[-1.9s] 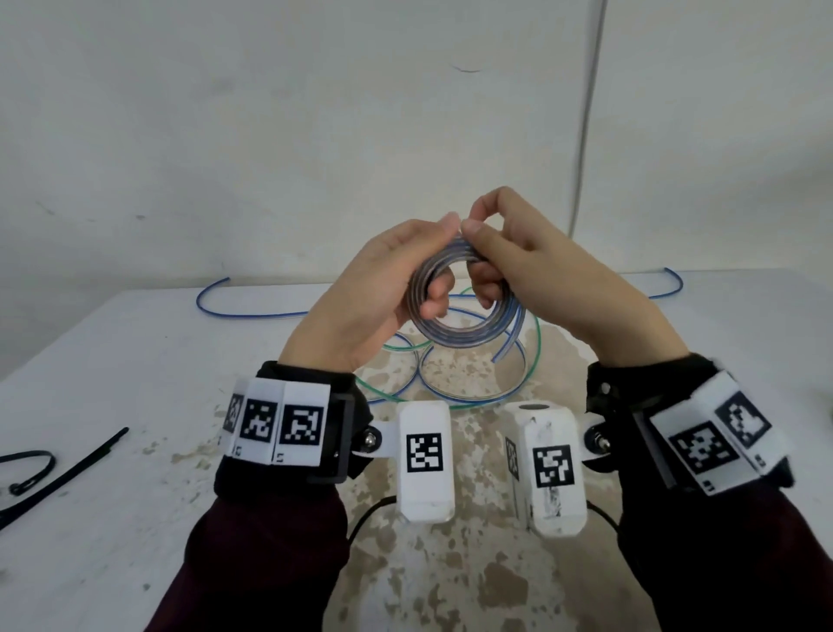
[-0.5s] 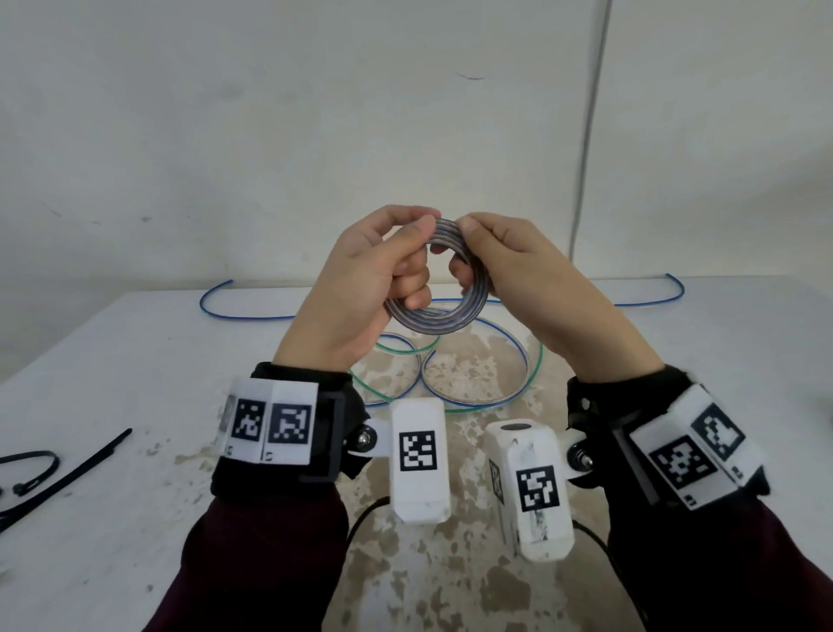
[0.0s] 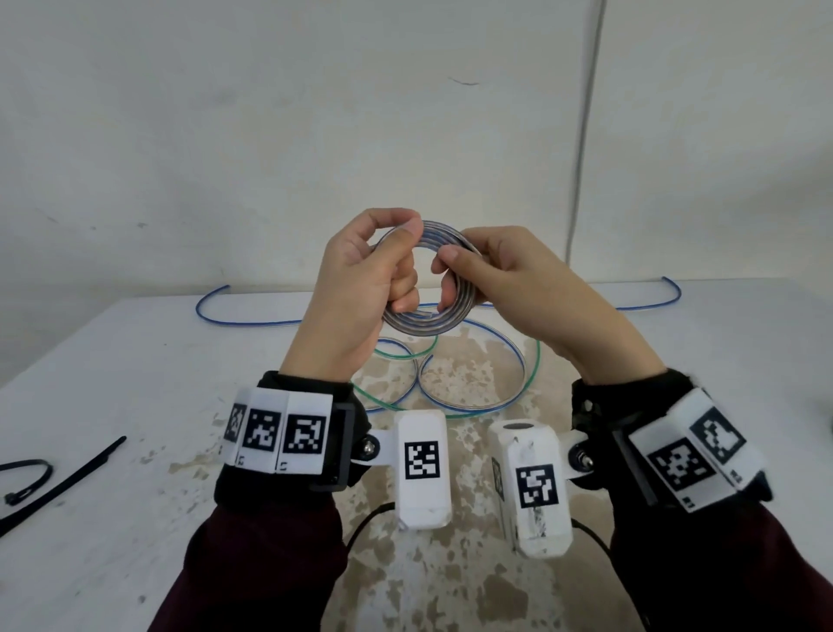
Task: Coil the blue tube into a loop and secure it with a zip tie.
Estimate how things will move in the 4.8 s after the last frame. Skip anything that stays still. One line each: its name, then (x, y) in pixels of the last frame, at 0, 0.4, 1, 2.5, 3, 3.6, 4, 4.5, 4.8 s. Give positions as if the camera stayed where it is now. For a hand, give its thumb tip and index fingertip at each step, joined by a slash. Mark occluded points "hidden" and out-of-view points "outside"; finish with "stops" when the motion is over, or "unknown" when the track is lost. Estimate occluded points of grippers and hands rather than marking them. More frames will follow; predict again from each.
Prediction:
blue tube: (427, 278) (400, 256) (131, 411) (392, 331) (454, 307) (412, 312) (398, 305) (408, 306) (408, 306)
black zip tie: hidden hidden hidden (381, 319) (450, 276) (407, 259) (386, 248) (422, 257) (422, 257)
left hand: (416, 225)/(418, 226) (384, 197)/(380, 198) (31, 387)/(46, 402) (374, 231)/(388, 250) (443, 253)/(453, 258) (404, 251)/(406, 259) (392, 241)/(391, 241) (405, 241)/(409, 236) (404, 242)/(406, 241)
right hand: (443, 248)/(431, 276) (436, 210)/(397, 248) (169, 343)/(145, 402) (394, 270)/(413, 324) (454, 238)/(466, 292) (414, 270)/(404, 257) (409, 281)/(401, 287) (429, 261)/(434, 302) (427, 261)/(435, 303)

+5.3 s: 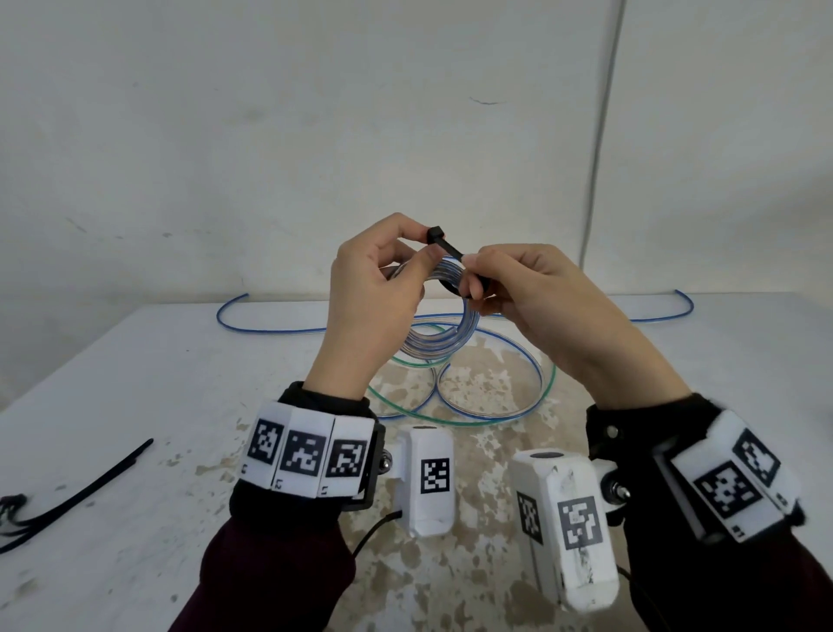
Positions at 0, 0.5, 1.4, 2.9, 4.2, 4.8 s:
blue tube: (432, 309) (433, 308) (484, 349) (479, 331) (462, 349) (476, 330)
black zip tie: (454, 258) (451, 258) (533, 267) (512, 232) (515, 234) (543, 221)
left hand: (434, 245)/(438, 242) (431, 245)/(433, 246) (501, 288)/(513, 291) (472, 280)/(494, 274) (484, 272)/(502, 292) (518, 264)/(504, 294)
right hand: (463, 259)/(477, 301) (460, 256)/(471, 299) (527, 217)/(542, 224) (493, 239)/(505, 252) (478, 250)/(501, 260) (492, 240)/(527, 249)

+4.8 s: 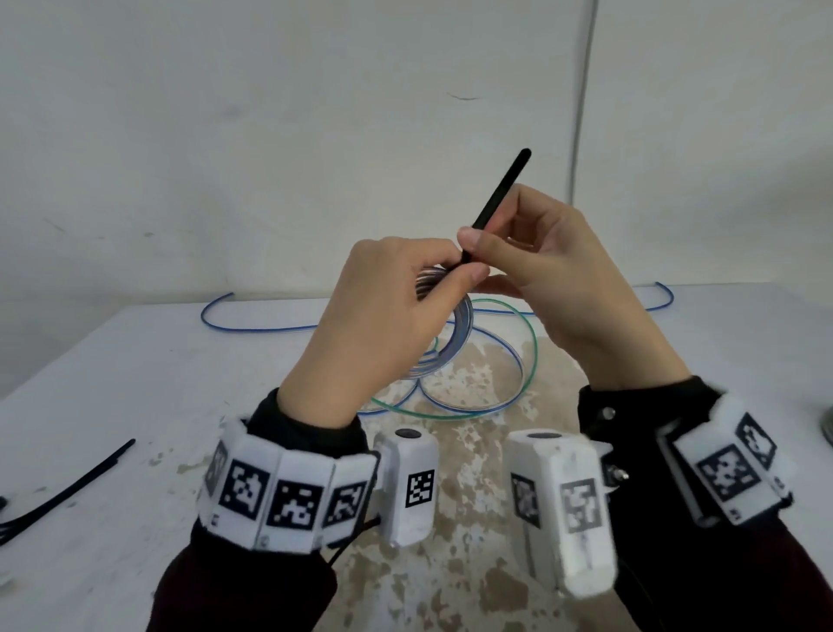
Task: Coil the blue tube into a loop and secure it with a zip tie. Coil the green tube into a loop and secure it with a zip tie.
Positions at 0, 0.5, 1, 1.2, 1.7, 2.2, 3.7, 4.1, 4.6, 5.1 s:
blue tube: (433, 323) (440, 318) (415, 325) (437, 324) (752, 407) outside outside hidden hidden hidden
black zip tie: (488, 215) (495, 222) (462, 222) (456, 219) (830, 330) outside outside hidden hidden hidden
green tube: (456, 371) (456, 371) (456, 371) (456, 371) (456, 371) (456, 371) (456, 371) (456, 371) (409, 366) (396, 397)
left hand: (483, 259)/(472, 288) (449, 274)/(473, 258) (457, 261)/(459, 280) (453, 244)/(470, 266) (650, 294)/(674, 313) (683, 382)/(701, 392) (581, 371)/(601, 387) (352, 376)/(364, 379) (368, 382)/(384, 390) (375, 364)/(386, 372)
right hand: (460, 235)/(492, 243) (474, 233)/(501, 241) (447, 228)/(476, 240) (455, 225)/(449, 229) (741, 347)/(714, 328) outside (821, 369)/(819, 375) (423, 349)/(424, 354) (400, 338)/(404, 342) (381, 372)/(382, 374)

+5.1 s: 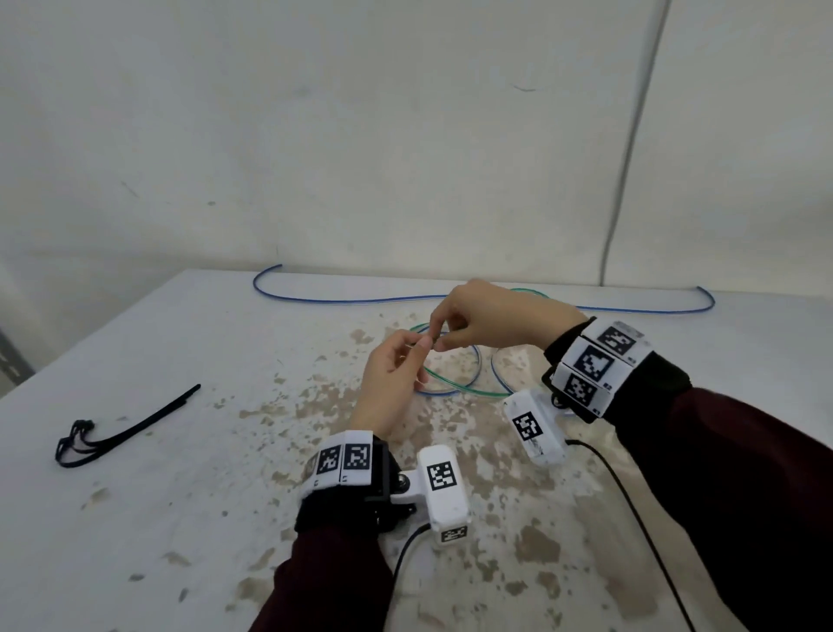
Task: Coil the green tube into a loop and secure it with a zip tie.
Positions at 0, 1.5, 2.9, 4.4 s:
green tube: (466, 352) (534, 143) (518, 195) (534, 252)
left hand: (425, 335)/(434, 343) (282, 187)/(294, 200) (109, 8)/(160, 72) (409, 212)/(436, 231)
right hand: (431, 342)/(431, 344) (621, 92)/(621, 160) (692, 271)/(697, 278) (551, 218)/(544, 262)

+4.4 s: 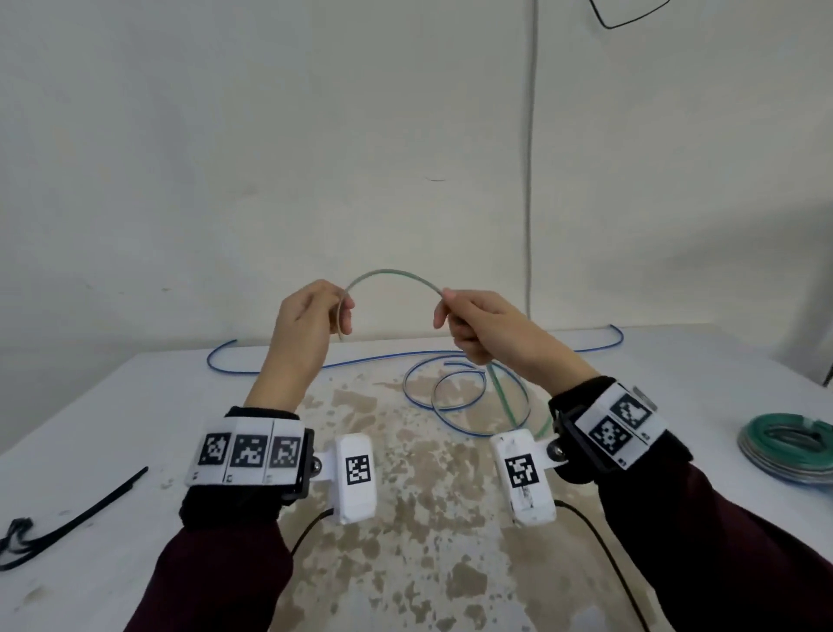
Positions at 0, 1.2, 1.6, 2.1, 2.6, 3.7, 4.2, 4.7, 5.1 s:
green tube: (449, 313) (449, 363) (443, 355) (449, 335) (450, 339) (432, 331) (426, 330) (427, 327) (415, 316)
left hand: (330, 293)/(350, 308) (430, 303)/(427, 315) (407, 286)/(406, 295) (417, 294)/(418, 323) (421, 287)/(414, 324) (393, 285)/(396, 307) (388, 274)/(394, 305) (395, 271)/(395, 307) (368, 263)/(380, 297)
right hand: (443, 289)/(440, 324) (424, 292)/(421, 310) (422, 290)/(403, 316) (428, 285)/(429, 316) (432, 286)/(436, 313) (428, 287)/(413, 321) (421, 286)/(422, 314) (423, 296)/(411, 320) (419, 286)/(397, 314)

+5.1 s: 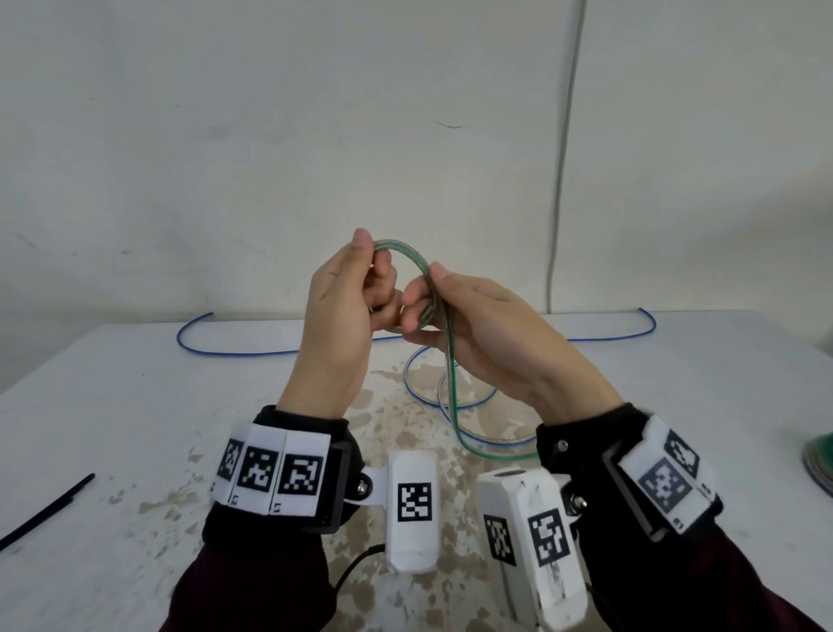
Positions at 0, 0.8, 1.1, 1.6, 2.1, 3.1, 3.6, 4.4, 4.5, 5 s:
green tube: (427, 306) (434, 341) (428, 316) (430, 337) (417, 321) (409, 309) (410, 300) (454, 290) (452, 291) (437, 338)
left hand: (364, 232)/(381, 279) (412, 275)/(414, 325) (398, 249)/(394, 294) (424, 288)/(420, 322) (413, 276)/(417, 310) (405, 267)/(386, 299) (397, 244)/(411, 279) (422, 294)/(446, 274) (421, 293)/(444, 275) (429, 294)/(433, 330)
right hand: (433, 266)/(403, 304) (434, 270)/(442, 315) (440, 263)/(432, 302) (443, 278)/(426, 321) (446, 279)/(436, 316) (418, 318)/(418, 314) (435, 270)/(419, 314) (475, 240)/(472, 280) (476, 244)/(470, 282) (433, 278)/(443, 326)

